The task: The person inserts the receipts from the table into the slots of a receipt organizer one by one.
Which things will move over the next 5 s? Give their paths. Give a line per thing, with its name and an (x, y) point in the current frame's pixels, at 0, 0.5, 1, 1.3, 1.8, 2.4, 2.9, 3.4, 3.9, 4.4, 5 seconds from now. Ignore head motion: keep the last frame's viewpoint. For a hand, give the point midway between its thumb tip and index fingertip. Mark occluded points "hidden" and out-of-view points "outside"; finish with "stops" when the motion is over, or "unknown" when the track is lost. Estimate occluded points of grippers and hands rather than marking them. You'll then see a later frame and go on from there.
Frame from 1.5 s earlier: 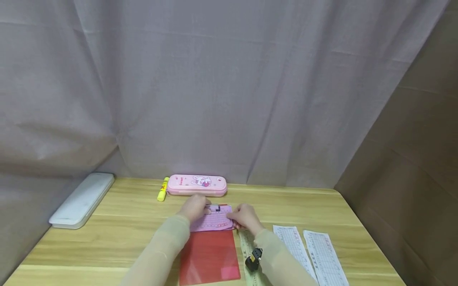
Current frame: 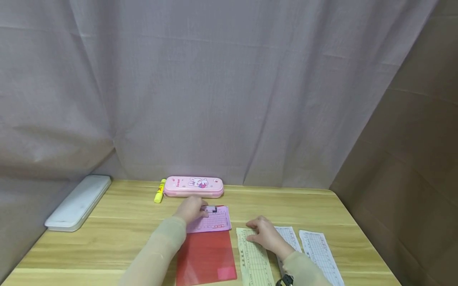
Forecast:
yellow receipt: (254, 257) (256, 260) (248, 256) (240, 249) (230, 234) (222, 233) (215, 229) (211, 227) stops
right hand: (253, 231) (256, 233) (257, 231) (259, 227) (256, 223) (247, 224) (240, 222) (238, 222) (233, 223) (232, 222) (229, 222)

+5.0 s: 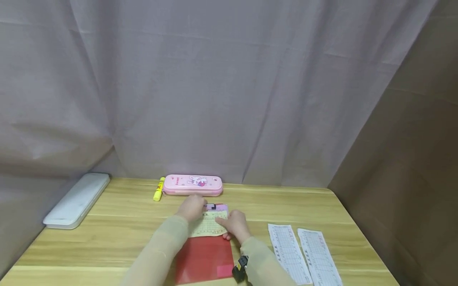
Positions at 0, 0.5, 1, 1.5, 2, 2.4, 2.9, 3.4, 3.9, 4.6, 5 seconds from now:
right hand: (228, 221) (228, 219) (228, 217) (227, 216) (229, 220) (236, 221) (253, 217) (269, 222) (291, 226) (289, 229) (288, 229)

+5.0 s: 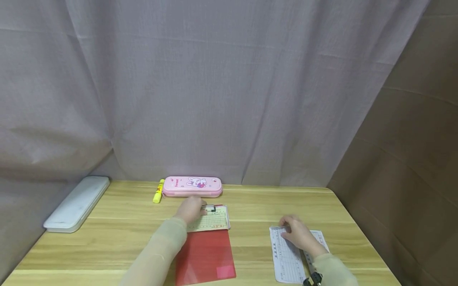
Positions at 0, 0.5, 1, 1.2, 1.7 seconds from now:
white receipt: (286, 255) (271, 250) (263, 240) (260, 236) (247, 228)
right hand: (287, 229) (286, 226) (286, 223) (285, 222) (273, 220)

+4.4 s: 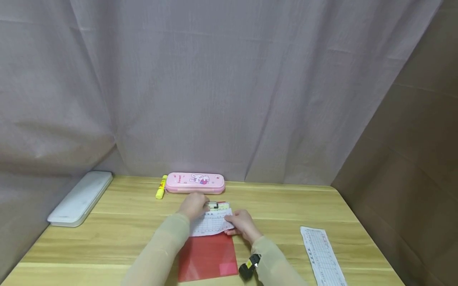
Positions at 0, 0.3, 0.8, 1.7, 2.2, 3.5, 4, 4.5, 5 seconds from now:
right hand: (233, 218) (231, 218) (231, 216) (230, 217) (236, 220) (293, 226) (316, 232) (323, 231) (323, 234)

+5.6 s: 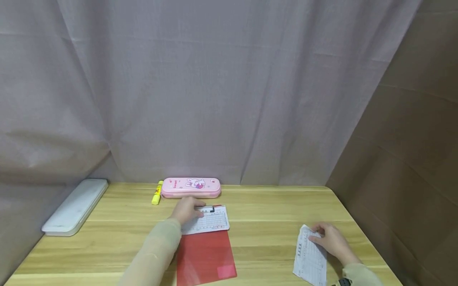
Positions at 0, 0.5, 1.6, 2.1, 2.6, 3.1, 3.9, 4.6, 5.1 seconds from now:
white receipt: (311, 256) (299, 250) (267, 232) (245, 230) (229, 230) (215, 229) (206, 228) (208, 226) (207, 223)
right hand: (317, 233) (319, 233) (291, 225) (269, 225) (254, 225) (240, 223) (232, 224) (229, 223) (229, 220)

